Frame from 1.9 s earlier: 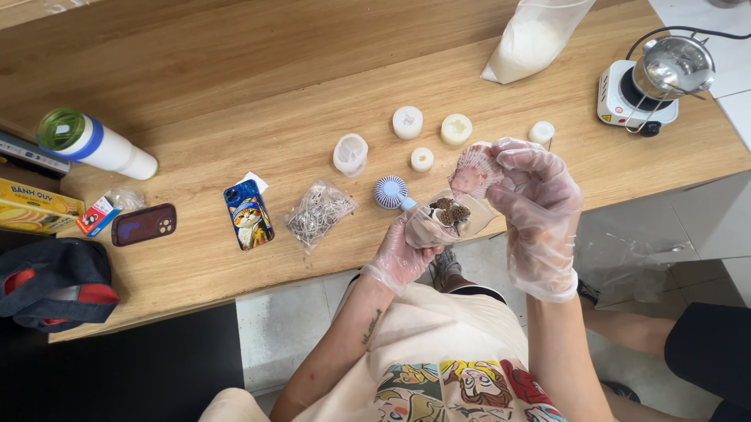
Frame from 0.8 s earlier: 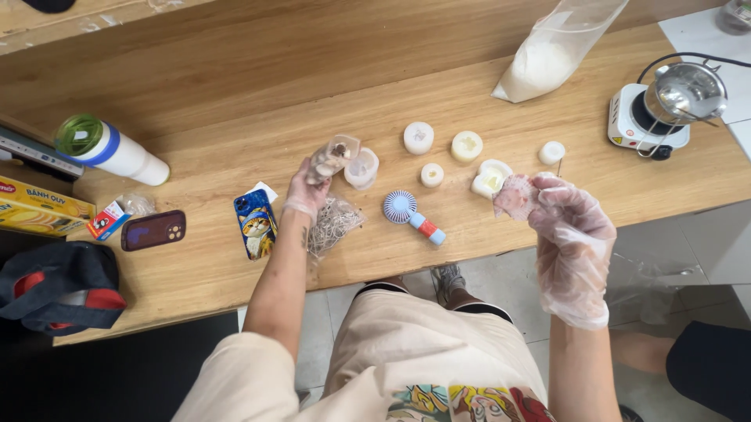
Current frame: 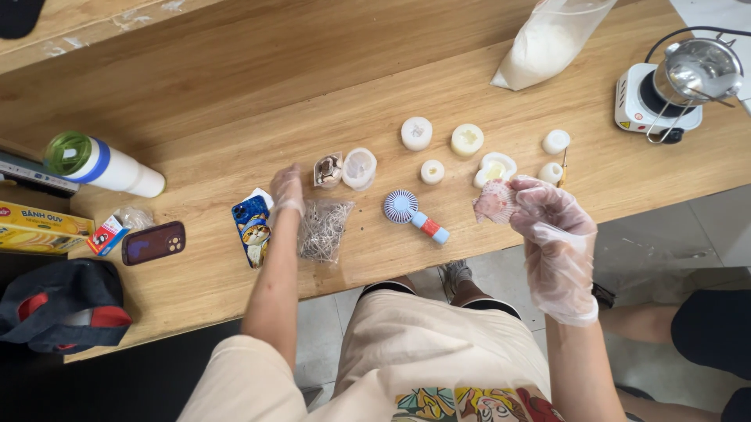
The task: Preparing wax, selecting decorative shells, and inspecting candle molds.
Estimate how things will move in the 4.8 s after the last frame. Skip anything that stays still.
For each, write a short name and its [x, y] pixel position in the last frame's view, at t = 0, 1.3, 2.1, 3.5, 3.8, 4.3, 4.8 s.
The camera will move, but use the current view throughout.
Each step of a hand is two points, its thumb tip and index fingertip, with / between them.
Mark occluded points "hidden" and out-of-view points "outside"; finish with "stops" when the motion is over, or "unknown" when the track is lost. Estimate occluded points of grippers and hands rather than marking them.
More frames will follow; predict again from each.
pink scallop shell: [494, 202] [462, 243] [450, 222] [459, 209] [460, 211] [441, 222] [469, 202]
left hand: [297, 166]/[299, 170] [454, 215]/[458, 230] [424, 201]/[441, 209] [452, 223]/[455, 209] [422, 203]/[457, 191] [406, 190]/[462, 185] [421, 197]/[471, 190]
right hand: [521, 221]/[528, 197] [474, 224]/[466, 232] [464, 230]/[457, 233] [489, 222]/[486, 216] [480, 230]/[485, 223] [476, 239]/[479, 205] [479, 229]/[475, 215]

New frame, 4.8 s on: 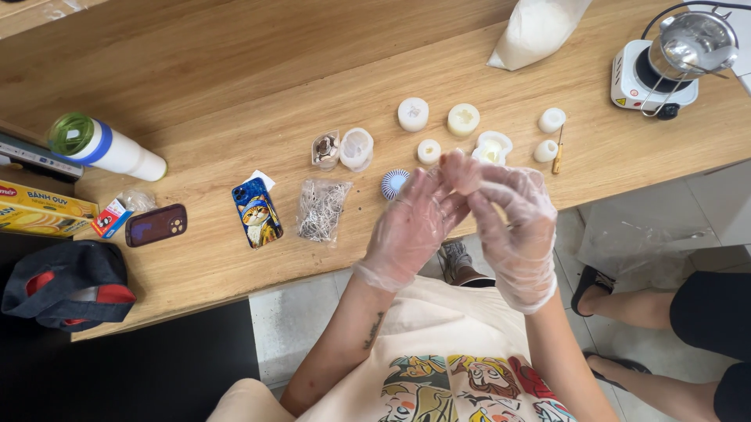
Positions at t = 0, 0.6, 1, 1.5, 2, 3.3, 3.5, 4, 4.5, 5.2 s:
pink scallop shell: [460, 172] [360, 149] hidden hidden hidden hidden hidden hidden hidden hidden
left hand: [414, 169]/[463, 162] [366, 153]/[359, 140] [331, 139]/[329, 138] [337, 150]/[329, 141] [329, 148]/[323, 150] [320, 155]/[309, 167] [317, 161]/[312, 167] [336, 152]/[320, 143] [335, 136]/[328, 140] [336, 138]/[330, 141]
right hand: [470, 198]/[465, 184] [471, 201]/[463, 211] [466, 210]/[459, 215] [465, 210]/[458, 216] [461, 213]/[456, 219] [450, 223]/[454, 222] [449, 224]/[453, 223] [447, 228]/[450, 228] stops

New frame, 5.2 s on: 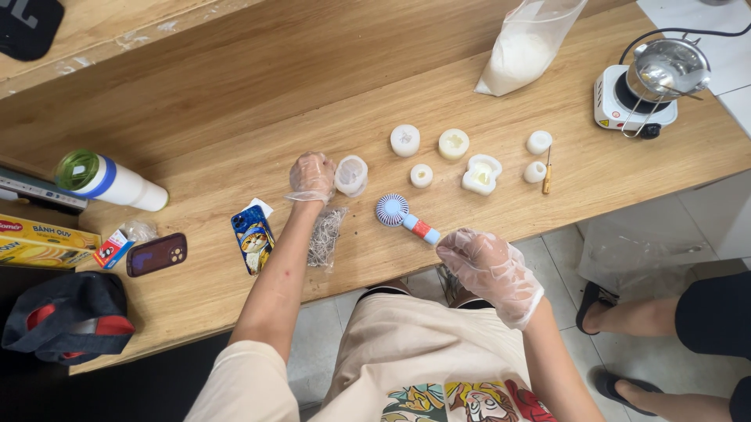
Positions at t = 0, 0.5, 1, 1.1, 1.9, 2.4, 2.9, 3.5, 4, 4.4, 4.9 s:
left hand: [329, 162]/[324, 166] [332, 164]/[322, 166] [324, 172]/[324, 173] [326, 172]/[326, 173] [329, 173]/[317, 175] [322, 178]/[314, 177] [322, 187]/[319, 191] [329, 199]/[309, 207] [377, 266]/[369, 273] [400, 249]/[392, 252] [431, 187]/[413, 139]
right hand: [441, 252]/[444, 253] [441, 254]/[445, 253] [441, 254]/[445, 255] [441, 254]/[445, 255] [443, 258]/[449, 258] [442, 258]/[449, 259] [440, 260]/[448, 261] [442, 263]/[453, 263] [461, 255]/[464, 252] [486, 216]/[492, 223] [479, 215]/[484, 220]

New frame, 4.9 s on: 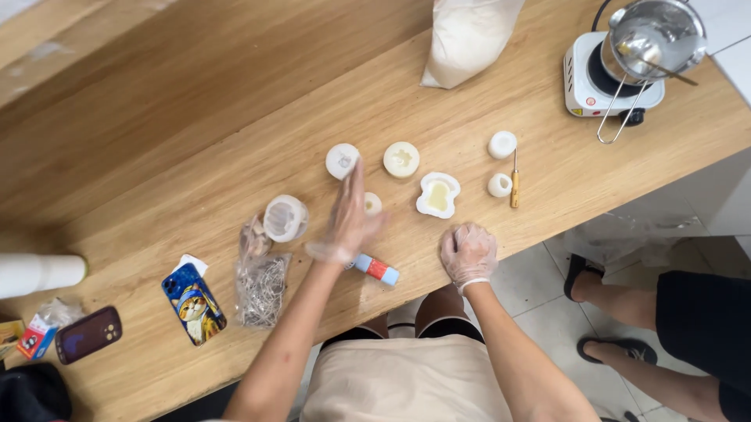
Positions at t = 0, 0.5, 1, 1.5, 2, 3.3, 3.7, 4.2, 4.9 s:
round cream silicone candle mold: [401, 159] [401, 157] [399, 154] [387, 162] [343, 303] outside outside outside outside
left hand: [388, 214]/[359, 160] [398, 180]/[392, 136] [401, 178]/[390, 136] [391, 185]/[375, 137] [366, 326]/[325, 249] outside outside outside outside
right hand: [449, 235]/[455, 240] [445, 234]/[452, 238] [446, 234]/[452, 237] [447, 236]/[453, 240] [450, 227]/[439, 238] outside/[426, 377] [442, 420]/[411, 369] [437, 408]/[413, 364] [455, 403]/[429, 376]

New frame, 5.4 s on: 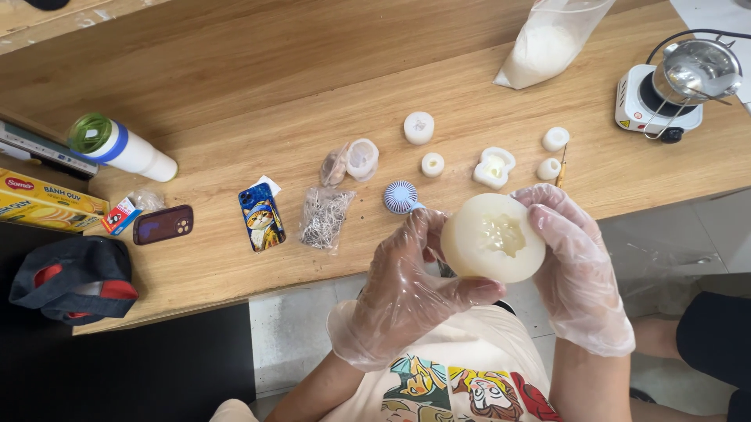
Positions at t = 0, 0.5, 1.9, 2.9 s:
round cream silicone candle mold: [492, 239] [480, 239] [464, 226] [485, 239]
left hand: [507, 299]/[457, 237] [500, 295]/[452, 223] [475, 270]/[447, 200] [473, 280]/[463, 237]
right hand: [540, 210]/[523, 200] [529, 214]/[507, 202] [513, 219]/[501, 200] [522, 214]/[506, 204]

